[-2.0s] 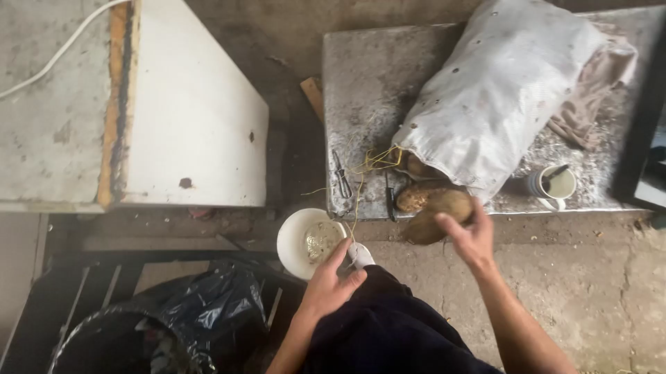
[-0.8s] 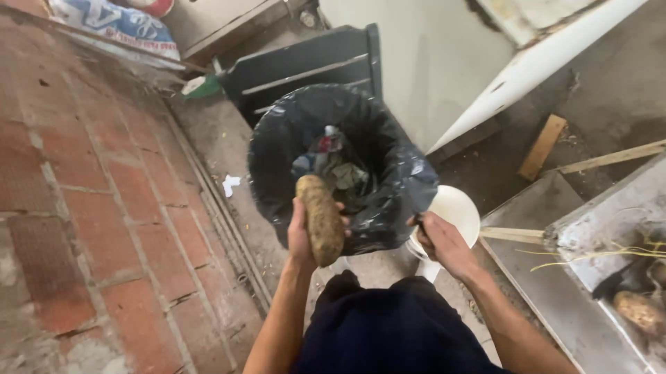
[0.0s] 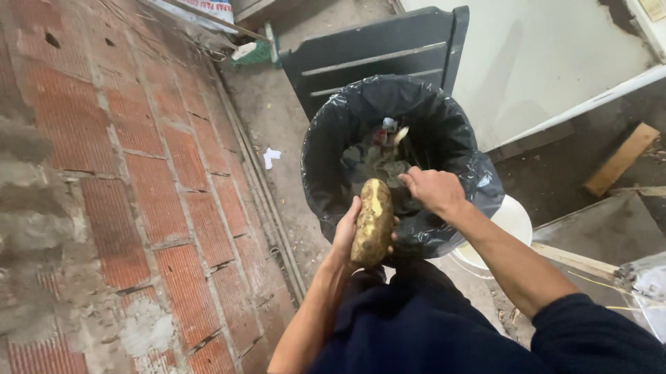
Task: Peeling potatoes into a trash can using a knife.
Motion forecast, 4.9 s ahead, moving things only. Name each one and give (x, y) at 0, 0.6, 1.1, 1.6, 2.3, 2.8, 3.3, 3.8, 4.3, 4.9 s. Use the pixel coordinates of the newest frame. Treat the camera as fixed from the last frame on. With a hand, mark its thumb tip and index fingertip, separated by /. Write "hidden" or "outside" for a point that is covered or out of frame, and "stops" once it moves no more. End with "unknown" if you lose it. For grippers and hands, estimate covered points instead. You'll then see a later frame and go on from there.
large oblong potato: (373, 222) (368, 218) (358, 214) (351, 200) (357, 200) (350, 198) (353, 223) (350, 200) (351, 208) (349, 202)
dark metal peeler: hidden hidden hidden (382, 180) (397, 166) (369, 213) (380, 188) (365, 200) (367, 204) (378, 189)
left hand: (355, 198)/(390, 205) (354, 194)/(385, 203) (351, 184)/(380, 201) (357, 202)/(360, 170) (362, 206)/(358, 172) (331, 173)/(366, 181) (338, 194)/(373, 203) (329, 178)/(361, 183) (332, 184)/(365, 191) (331, 181)/(364, 187)
right hand: (400, 180)/(414, 183) (392, 175)/(406, 178) (394, 176)/(409, 181) (390, 177)/(397, 182) (394, 174)/(405, 178) (374, 213)/(383, 206) (385, 185)/(400, 188) (375, 207)/(393, 208) (374, 214)/(385, 208) (390, 189)/(399, 187)

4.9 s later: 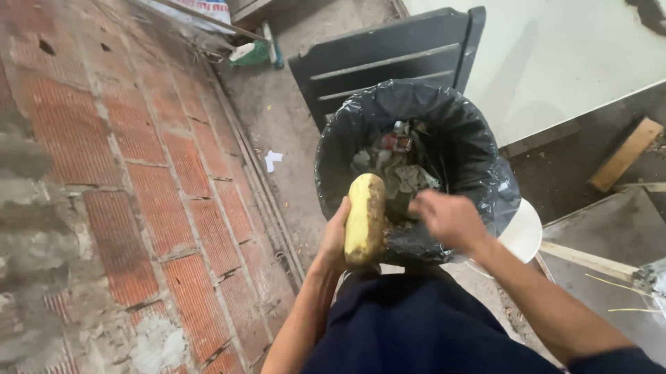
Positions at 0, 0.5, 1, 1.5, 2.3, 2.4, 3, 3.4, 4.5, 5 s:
large oblong potato: (364, 219) (377, 233) (362, 217) (364, 227) (374, 236) (364, 230) (362, 223) (360, 235) (356, 216) (359, 220)
dark metal peeler: (397, 208) (402, 195) (378, 243) (409, 202) (407, 203) (404, 193) (382, 225) (410, 187) (396, 217) (405, 196)
left hand: (345, 198)/(379, 203) (360, 210)/(389, 217) (340, 200)/(370, 200) (345, 209)/(375, 212) (354, 215)/(379, 212) (344, 208)/(376, 209) (344, 206)/(370, 207) (342, 214)/(372, 215) (333, 201)/(363, 201) (340, 205)/(366, 202)
right hand: (408, 206)/(416, 203) (406, 199)/(421, 199) (389, 254)/(401, 242) (405, 210)/(414, 205) (410, 202)/(421, 203) (410, 201)/(418, 202) (394, 238)/(401, 228) (412, 191)/(419, 195) (401, 218)/(407, 215) (404, 207)/(411, 208)

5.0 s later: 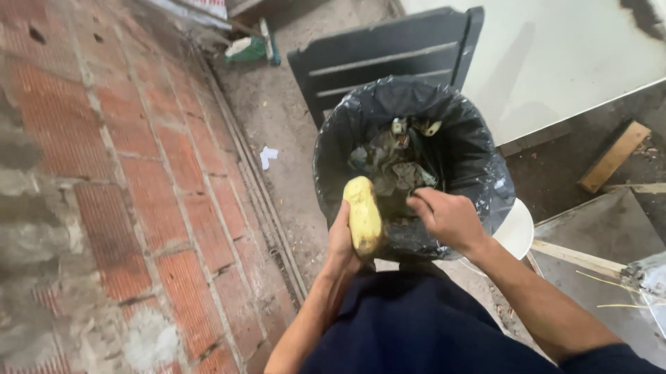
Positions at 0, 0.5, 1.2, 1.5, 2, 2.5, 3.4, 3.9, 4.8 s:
large oblong potato: (363, 216) (376, 225) (363, 213) (371, 222) (358, 219) (373, 229) (372, 229) (367, 230) (375, 229)
dark metal peeler: (410, 192) (420, 183) (420, 205) (400, 209) (416, 198) (397, 196) (407, 188) (410, 195) (422, 188)
left hand: (344, 201)/(370, 198) (358, 207)/(388, 216) (341, 199)/(369, 198) (353, 205)/(381, 213) (342, 205)/(367, 210) (355, 210)/(384, 221) (353, 210)/(386, 219) (352, 214)/(366, 201) (370, 229)/(363, 201)
right hand: (409, 204)/(415, 205) (419, 196)/(429, 199) (415, 213)/(425, 204) (401, 217)/(408, 207) (412, 207)/(417, 203) (401, 202)/(413, 198) (407, 194)/(420, 198) (413, 197)/(415, 197) (420, 204)/(431, 211)

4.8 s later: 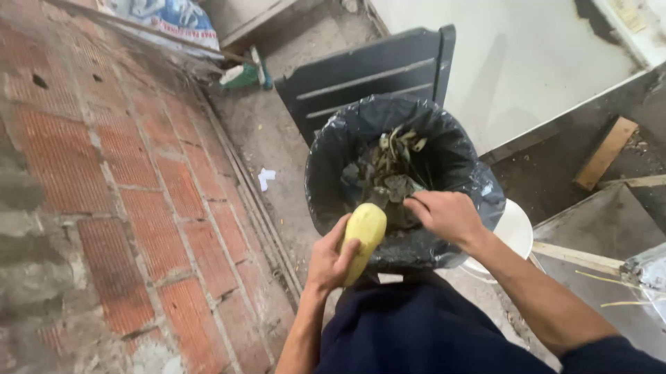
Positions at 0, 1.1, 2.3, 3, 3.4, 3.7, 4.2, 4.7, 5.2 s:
dark metal peeler: (404, 197) (397, 226) (399, 206) (377, 214) (373, 203) (395, 204) (387, 228) (368, 229) (395, 193)
left hand: (357, 241)/(349, 214) (331, 213)/(365, 218) (338, 212)/(366, 213) (334, 223)/(365, 227) (339, 224)/(363, 217) (356, 233)/(357, 209) (337, 221)/(365, 223) (333, 218)/(362, 220) (333, 220)/(368, 220)
right hand: (403, 214)/(414, 219) (400, 228)/(404, 221) (399, 211)/(402, 209) (382, 216)/(395, 216) (383, 204)/(392, 204) (397, 208)/(405, 210) (391, 229)/(395, 223) (373, 238)/(387, 233) (396, 200)/(403, 204)

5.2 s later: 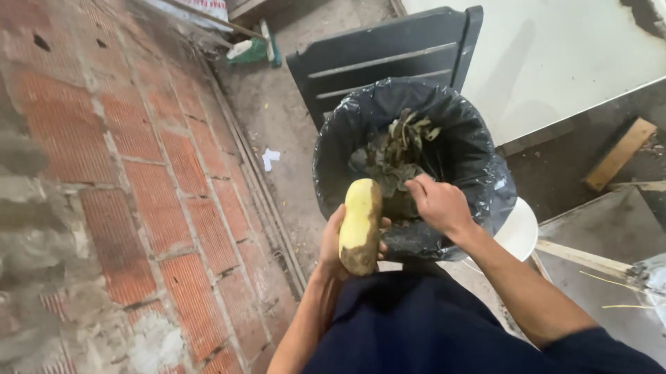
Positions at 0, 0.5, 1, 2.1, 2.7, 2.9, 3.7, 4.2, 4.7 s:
dark metal peeler: (407, 180) (381, 218) (400, 194) (377, 239) (411, 184) (377, 241) (387, 222) (409, 184) (385, 203)
right hand: (407, 188)/(414, 191) (389, 232)/(403, 227) (404, 192)/(412, 193) (389, 248)/(395, 238) (410, 195)/(416, 195) (391, 245)/(394, 238) (391, 233)/(397, 223) (408, 191)/(418, 193) (391, 212)/(402, 209)

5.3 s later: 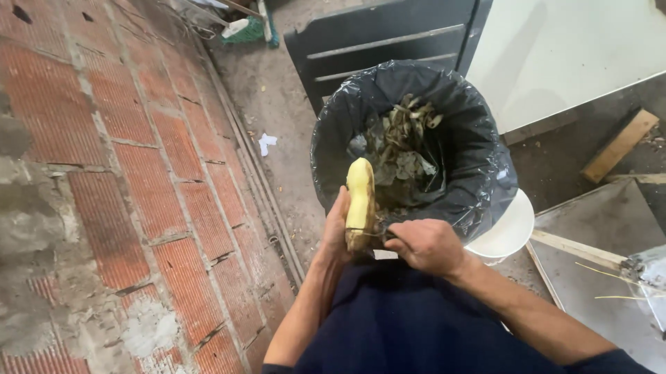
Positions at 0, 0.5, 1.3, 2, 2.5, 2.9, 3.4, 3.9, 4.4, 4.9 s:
large oblong potato: (360, 206) (369, 217) (364, 214) (369, 223) (371, 219) (362, 209) (397, 217) (368, 218) (365, 221) (362, 224)
dark metal peeler: (375, 233) (416, 174) (395, 214) (408, 180) (398, 199) (420, 194) (433, 164) (416, 185) (386, 198) (397, 195)
left hand: (342, 187)/(369, 193) (357, 198)/(383, 204) (351, 197)/(379, 200) (368, 218)/(375, 196) (386, 232)/(364, 190) (373, 214)/(354, 186) (380, 230)/(378, 199) (383, 220)/(361, 185) (380, 220)/(361, 186) (379, 229)/(351, 192)
right hand: (387, 243)/(395, 230) (415, 179)/(426, 180) (403, 214)/(408, 205) (415, 194)/(420, 196) (401, 197)/(423, 198) (420, 192)/(417, 201) (444, 155)/(425, 168) (425, 166)/(404, 181) (396, 213)/(403, 199) (398, 196)/(408, 197)

